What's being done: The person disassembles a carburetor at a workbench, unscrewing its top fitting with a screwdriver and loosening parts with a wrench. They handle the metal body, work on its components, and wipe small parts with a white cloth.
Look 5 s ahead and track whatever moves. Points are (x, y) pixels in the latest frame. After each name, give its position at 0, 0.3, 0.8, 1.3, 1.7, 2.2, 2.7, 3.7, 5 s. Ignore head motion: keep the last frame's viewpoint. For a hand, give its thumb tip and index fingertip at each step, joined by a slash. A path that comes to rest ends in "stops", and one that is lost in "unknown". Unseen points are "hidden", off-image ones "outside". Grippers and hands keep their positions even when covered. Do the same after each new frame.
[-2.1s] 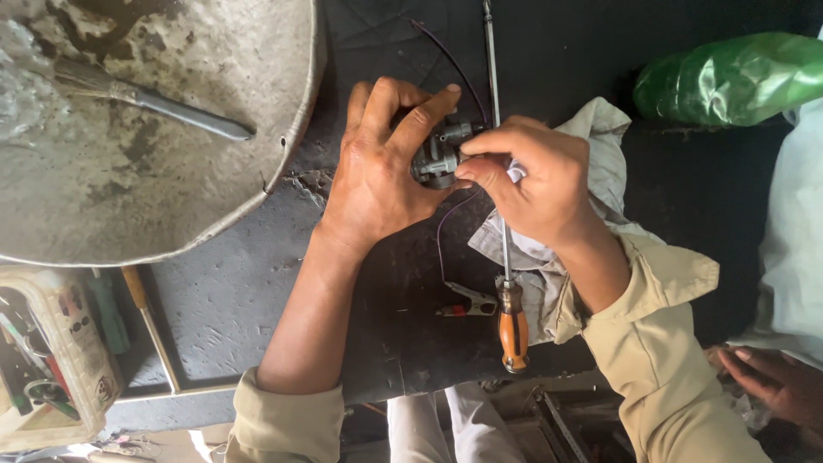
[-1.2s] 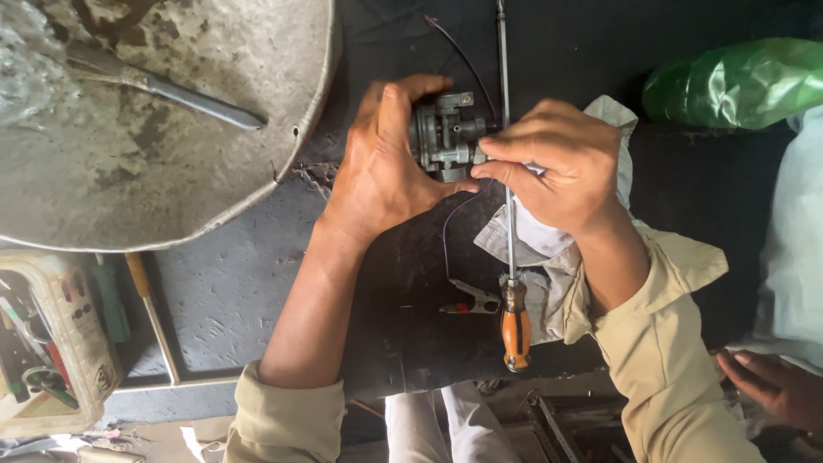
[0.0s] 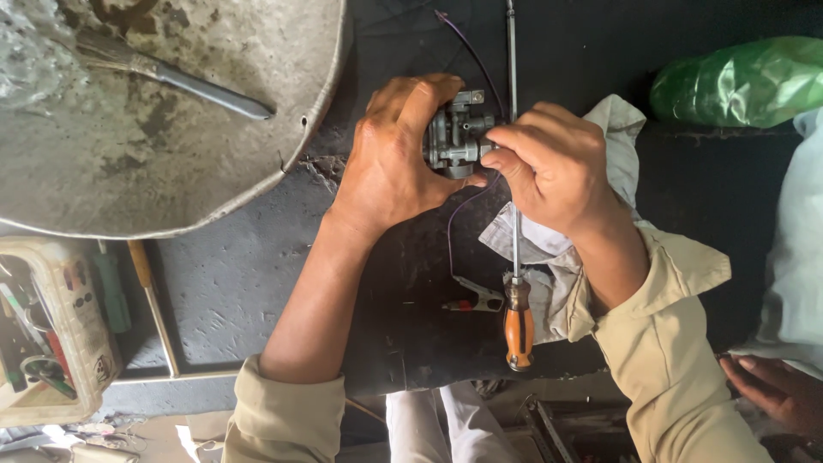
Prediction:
grey metal carburetor: (455, 135) (452, 135) (462, 140) (466, 141) (468, 153) (470, 158) (463, 160) (467, 158) (470, 164)
left hand: (478, 182)/(455, 83) (477, 180)/(453, 86) (497, 195)/(464, 83) (513, 209)/(488, 96) (508, 216)/(485, 132) (512, 221)/(484, 134) (502, 218)/(474, 132) (511, 220)/(479, 127) (510, 231)/(485, 133)
right hand: (478, 152)/(494, 133) (475, 153)/(483, 131) (496, 163)/(507, 136) (501, 155)/(521, 130) (497, 156)/(517, 135) (493, 161)/(514, 130) (498, 159)/(510, 141) (496, 163)/(517, 138) (491, 176)/(516, 145)

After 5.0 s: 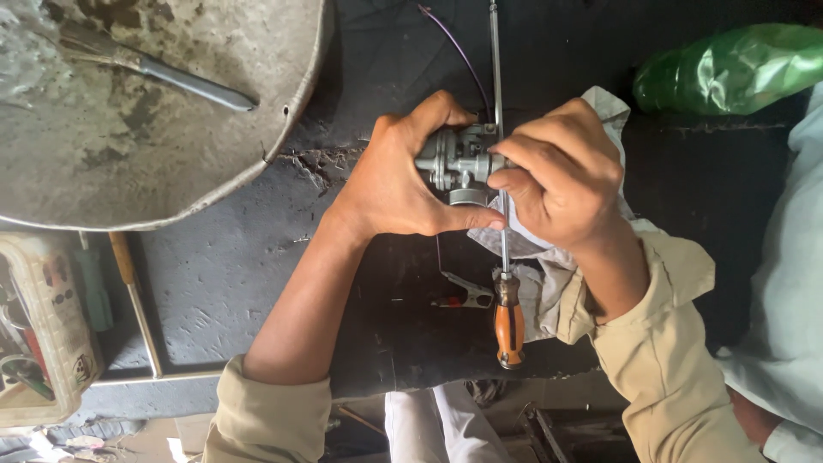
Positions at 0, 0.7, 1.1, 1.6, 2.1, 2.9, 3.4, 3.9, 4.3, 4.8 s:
grey metal carburetor: (457, 162) (449, 158) (450, 163) (446, 164) (448, 167) (449, 173) (438, 175) (446, 170) (418, 131) (376, 185)
white cloth rag: (548, 237) (548, 237) (548, 237) (548, 237) (548, 237) (548, 237) (548, 237) (548, 237) (548, 237) (537, 212)
left hand: (497, 227)/(471, 131) (492, 220)/(461, 125) (489, 222)/(458, 130) (488, 224)/(457, 128) (488, 224)/(453, 127) (487, 233)/(455, 135) (479, 231)/(444, 135) (487, 224)/(452, 125) (481, 179)/(405, 86) (430, 216)/(365, 154)
right hand: (478, 173)/(501, 143) (482, 176)/(494, 144) (482, 169)/(492, 144) (479, 175)/(489, 148) (476, 189)/(489, 150) (475, 183)/(483, 162) (467, 186)/(476, 161) (481, 181)/(488, 157) (491, 156)/(508, 114) (478, 223)/(486, 176)

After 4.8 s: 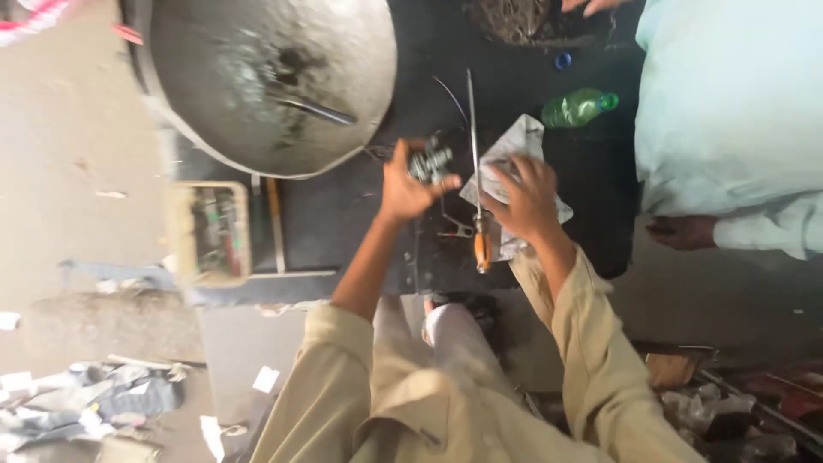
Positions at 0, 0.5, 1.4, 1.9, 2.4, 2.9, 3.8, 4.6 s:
grey metal carburetor: (430, 162) (370, 243) (388, 273) (428, 272) (492, 279) (499, 273) (500, 261) (508, 266)
white cloth rag: (517, 174) (585, 159) (601, 210) (587, 194) (595, 187) stops
silver open-end wrench: hidden hidden hidden (558, 211) (576, 189) (601, 160) (634, 377) (589, 359)
left hand: (459, 180)/(425, 145) (406, 268)/(373, 222) (423, 301)/(394, 248) (459, 306)/(439, 247) (543, 323)/(497, 246) (548, 306)/(492, 241) (550, 288)/(490, 230) (541, 293)/(491, 235)
right hand: (483, 195)/(490, 166) (582, 188)/(597, 174) (531, 219)/(539, 208) (549, 206)/(560, 201) (544, 201)/(558, 187) (611, 185)/(612, 165) (579, 321)/(584, 302) (549, 311)/(554, 306)

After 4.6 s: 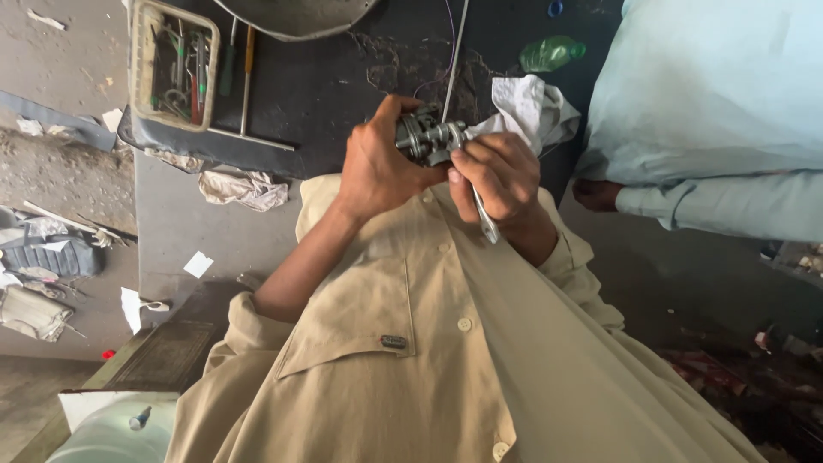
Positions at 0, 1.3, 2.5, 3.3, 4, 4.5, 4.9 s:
grey metal carburetor: (426, 136) (395, 121) (351, 65) outside outside outside outside
long screwdriver with orange handle: (451, 80) (451, 80) (489, 90) (372, 141) (372, 131) (366, 120) (366, 118)
silver open-end wrench: (476, 193) (520, 177) (445, 84) stops
left hand: (451, 166)/(415, 104) (431, 146)/(406, 103) (336, 60)/(361, 57) outside outside outside outside
right hand: (452, 166)/(456, 154) (493, 143)/(499, 145) (484, 210)/(488, 193) (427, 280)/(447, 248) (431, 273)/(451, 256) (424, 268)/(432, 242) (412, 265)/(429, 237)

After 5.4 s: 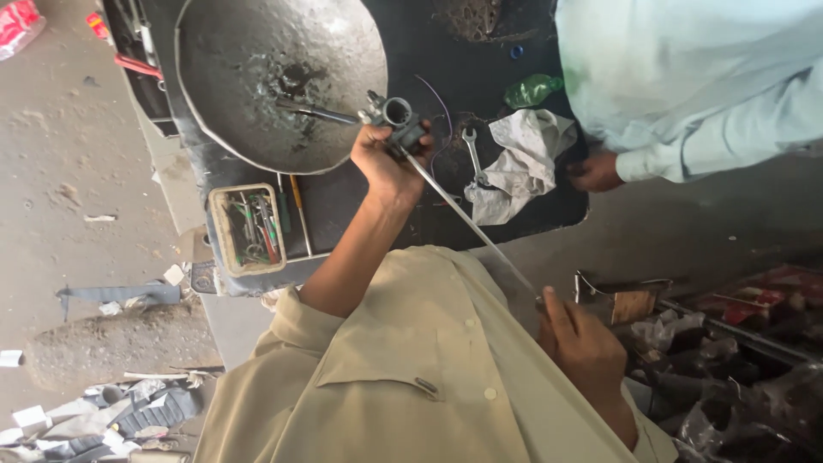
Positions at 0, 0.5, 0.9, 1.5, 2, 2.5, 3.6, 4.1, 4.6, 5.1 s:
grey metal carburetor: (396, 126) (376, 119) (418, 151) (441, 161) (378, 152) (385, 151) (374, 145) (373, 146) (405, 183) (417, 211)
long screwdriver with orange handle: (486, 239) (507, 231) (507, 98) (481, 77) (475, 223) (479, 230) (479, 225) (477, 226) (500, 228) (513, 226)
left hand: (383, 127)/(397, 113) (361, 115)/(381, 107) (393, 138)/(436, 122) (431, 143)/(439, 141) (361, 128)/(375, 134) (377, 126)/(385, 133) (381, 126)/(361, 130) (383, 131)/(362, 130) (405, 182)/(398, 172) (439, 218)/(430, 198)
right hand: (544, 315)/(549, 289) (540, 311)/(552, 288) (452, 206)/(471, 178) (436, 182)/(468, 148) (539, 318)/(534, 277) (544, 317)/(536, 278) (536, 317)/(531, 278) (536, 317)/(530, 277) (531, 298)/(528, 290) (560, 313)/(543, 304)

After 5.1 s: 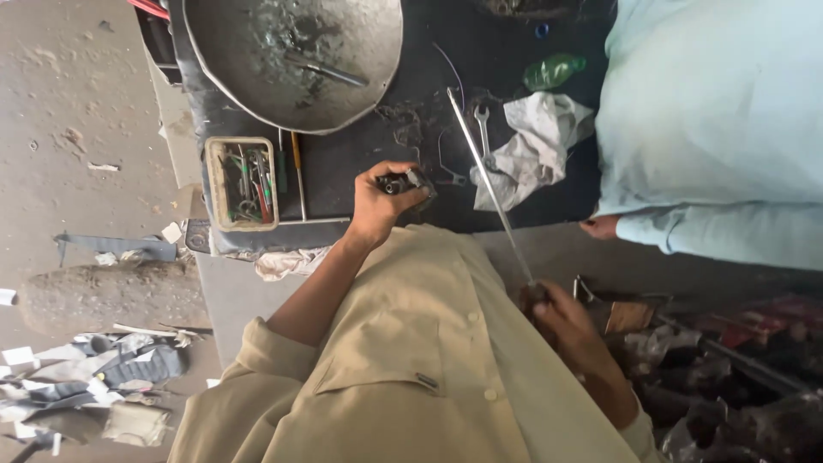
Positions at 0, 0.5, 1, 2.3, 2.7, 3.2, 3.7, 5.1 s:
grey metal carburetor: (404, 184) (408, 160) (418, 164) (425, 171) (418, 170) (435, 175) (452, 175) (449, 176)
long screwdriver with orange handle: (502, 212) (517, 249) (535, 255) (548, 248) (546, 238) (564, 244) (579, 246) (587, 236)
left hand: (426, 193)/(419, 172) (436, 163)/(422, 148) (447, 167)/(431, 152) (454, 170)/(436, 158) (448, 163)/(432, 155) (465, 171)/(448, 157) (479, 173)/(466, 156) (477, 171)/(464, 155)
right hand: (538, 304)/(523, 294) (588, 340)/(571, 319) (606, 337)/(587, 317) (620, 326)/(630, 285) (651, 308)/(635, 291) (671, 321)/(642, 317) (703, 312)/(675, 302) (686, 304)/(701, 280)

